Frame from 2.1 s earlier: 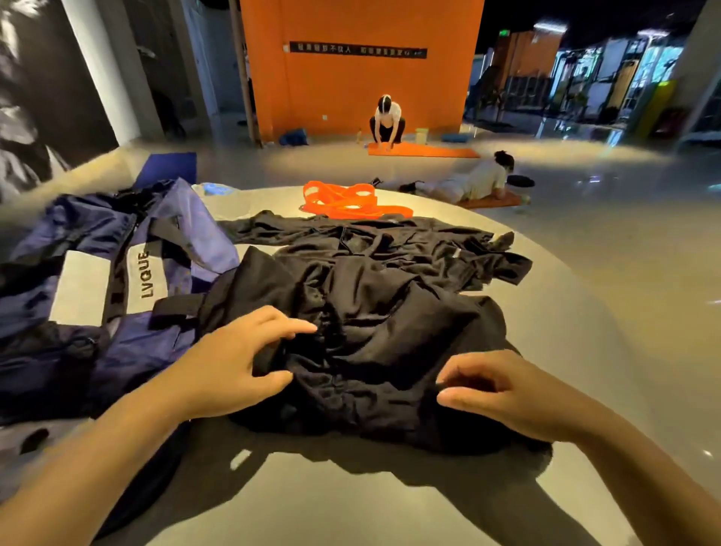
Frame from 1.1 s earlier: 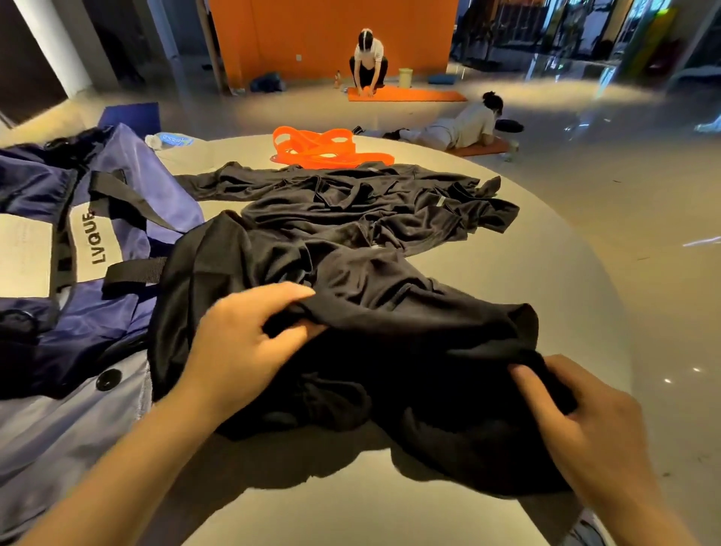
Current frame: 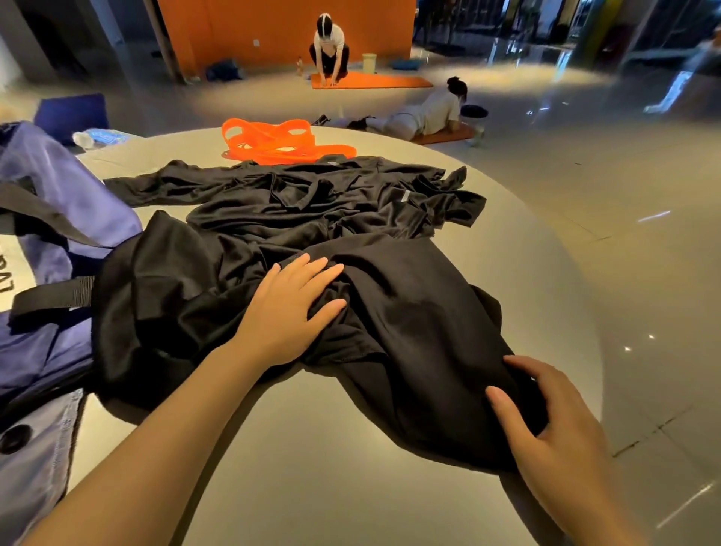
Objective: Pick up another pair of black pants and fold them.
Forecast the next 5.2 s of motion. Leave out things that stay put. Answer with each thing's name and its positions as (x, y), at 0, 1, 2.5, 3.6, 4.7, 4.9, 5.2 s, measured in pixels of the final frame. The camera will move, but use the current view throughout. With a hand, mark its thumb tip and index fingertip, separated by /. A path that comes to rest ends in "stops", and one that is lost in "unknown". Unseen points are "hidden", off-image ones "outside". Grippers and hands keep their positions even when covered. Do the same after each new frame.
black drawstring shorts: (344, 332) (314, 337) (200, 428) (231, 378) (230, 412) (203, 394) (234, 417)
left hand: (342, 300)/(340, 263) (404, 476)/(400, 465) outside/(18, 460) outside (6, 473)/(86, 441) outside (158, 391)/(164, 356)
right hand: (487, 386)/(496, 355) (490, 432)/(465, 415) (219, 278)/(231, 273) (408, 136)/(382, 148) (307, 159)/(266, 165) (341, 141)/(316, 164) (340, 270)/(347, 248)

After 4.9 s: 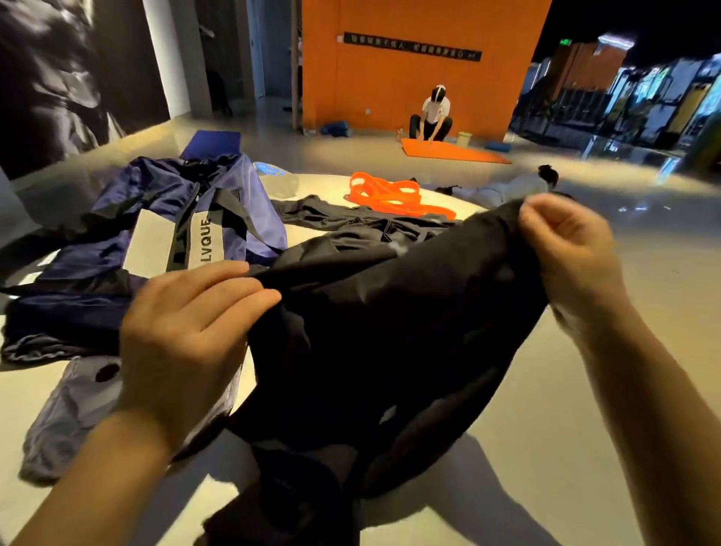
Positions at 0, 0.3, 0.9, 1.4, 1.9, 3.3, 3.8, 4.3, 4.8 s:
black drawstring shorts: (383, 349) (370, 383) (395, 363) (419, 365) (412, 398) (434, 366) (487, 223) (508, 204) (480, 223)
left hand: (247, 295)/(265, 290) (348, 341)/(340, 325) (362, 258)/(361, 261) (334, 261)/(340, 260) (390, 334)/(418, 329) (395, 226)/(397, 217) outside outside (368, 17)/(375, 16)
right hand: (505, 211)/(491, 221) (462, 300)/(468, 285) (497, 272)/(485, 263) (490, 259)/(478, 255) (493, 381)/(488, 347) (496, 312)/(496, 297) (578, 135)/(588, 139) (668, 76)/(677, 43) (718, 139)/(635, 152)

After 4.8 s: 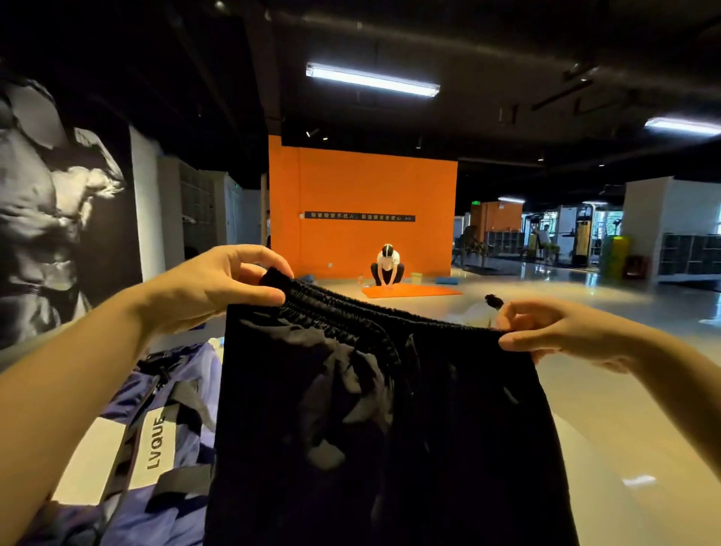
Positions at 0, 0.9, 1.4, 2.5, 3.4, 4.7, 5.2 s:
black drawstring shorts: (389, 428) (443, 364) (396, 501) outside (386, 542) outside outside
left hand: (280, 309)/(294, 285) (215, 117)/(211, 66) (280, 364)/(282, 354) (320, 435)/(319, 419) (313, 427)/(319, 417) outside outside
right hand: (523, 354)/(499, 341) (626, 125)/(636, 103) (493, 350)/(496, 345) (442, 436)/(443, 420) (438, 427)/(441, 421) outside/(478, 544) outside

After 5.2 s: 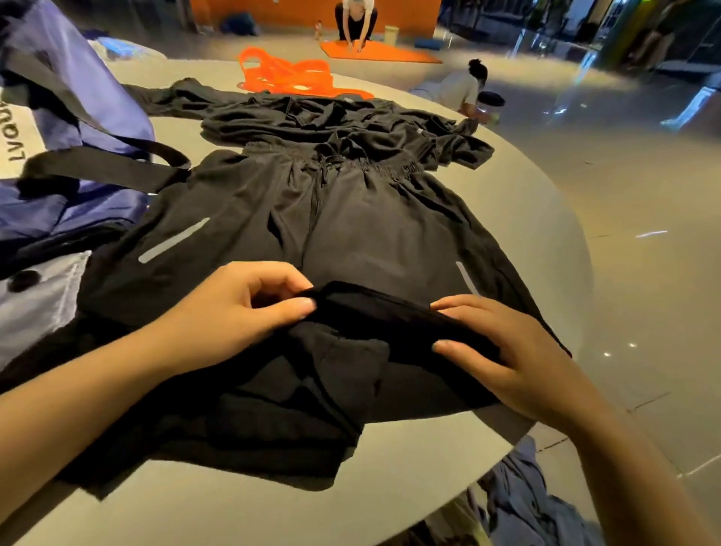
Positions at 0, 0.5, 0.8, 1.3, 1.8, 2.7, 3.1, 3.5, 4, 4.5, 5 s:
black drawstring shorts: (315, 298) (301, 296) (286, 299) (287, 294) (295, 295) (293, 299) (294, 298) (307, 295) (308, 295) (347, 281) (322, 299)
left hand: (323, 311)/(326, 309) (274, 304)/(275, 301) (249, 350)/(280, 292) (238, 342)/(272, 283) (239, 349)/(274, 284) (228, 346)/(269, 281) (203, 310)/(239, 273) (317, 360)/(327, 272) (380, 432)/(382, 380) (375, 271)/(357, 278) (401, 228)/(393, 222)
right hand: (437, 345)/(416, 323) (380, 223)/(407, 233) (400, 306)/(391, 292) (425, 327)/(421, 310) (409, 349)/(395, 301) (385, 361)/(369, 343) (488, 348)/(443, 316) (440, 367)/(400, 353) (450, 284)/(464, 278) (523, 327)/(519, 295) (514, 273)/(512, 254)

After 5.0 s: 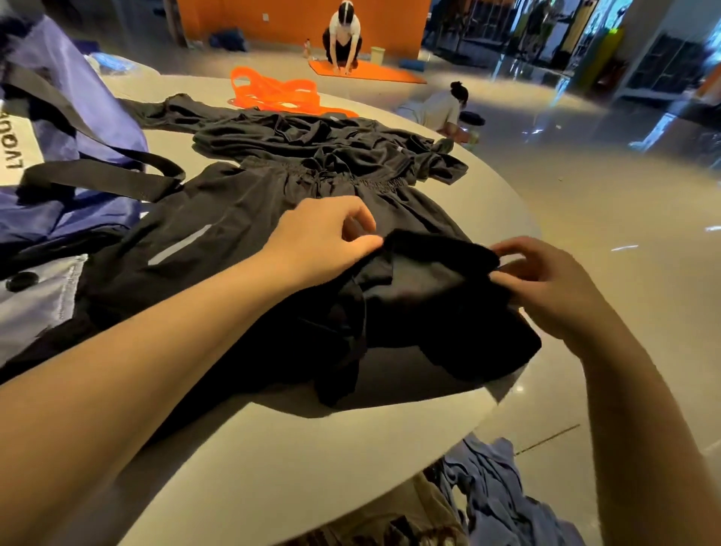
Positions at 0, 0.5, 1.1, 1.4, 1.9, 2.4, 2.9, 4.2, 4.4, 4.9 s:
black drawstring shorts: (310, 298) (297, 297) (336, 290) (337, 288) (343, 298) (354, 288) (350, 314) (316, 293) (313, 291) (302, 287)
left hand: (381, 234)/(374, 229) (219, 320)/(243, 297) (216, 325)/(234, 305) (221, 396)/(234, 369) (190, 336)/(199, 298) (172, 305)/(192, 298) (165, 333)/(169, 304) (65, 355)/(78, 299) (77, 342)/(77, 302) (126, 358)/(136, 360)
right hand: (480, 275)/(477, 258) (407, 299)/(398, 276) (371, 369)/(367, 356) (328, 398)/(329, 377) (410, 347)/(419, 315) (397, 402)/(385, 376) (312, 187)/(307, 178) (326, 206)/(326, 195) (322, 203)/(323, 183) (249, 399)/(294, 391)

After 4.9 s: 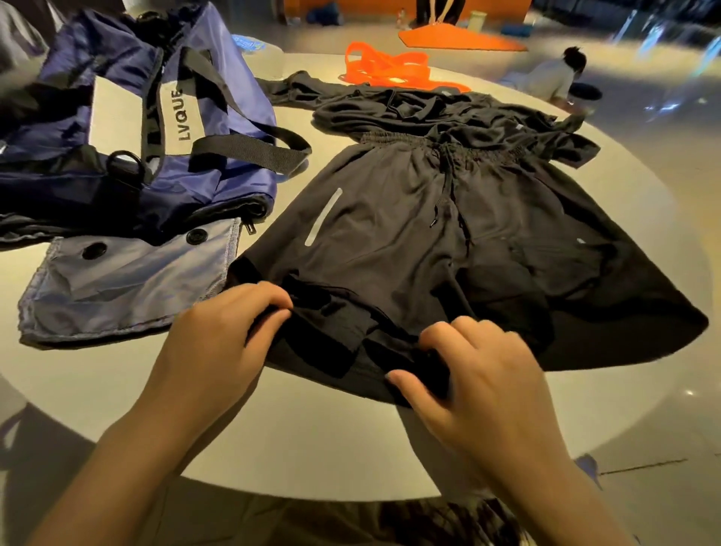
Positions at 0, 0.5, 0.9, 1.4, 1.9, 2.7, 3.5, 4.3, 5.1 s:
black drawstring shorts: (445, 265) (453, 264) (456, 268) (453, 271) (463, 280) (468, 290) (465, 299) (447, 278) (454, 274)
left hand: (288, 310)/(289, 312) (287, 323)/(289, 311) (316, 354)/(292, 321) (323, 311)/(328, 302) (314, 320)/(314, 310) (310, 322)/(315, 306) (441, 366)/(434, 343) (470, 330)/(484, 345) (506, 285)/(487, 266)
right hand: (390, 364)/(425, 363) (528, 361)/(536, 367) (519, 355)/(536, 362) (517, 349)/(489, 310) (496, 374)/(495, 330) (519, 385)/(506, 362) (529, 375)/(492, 342) (670, 348)/(682, 320) outside

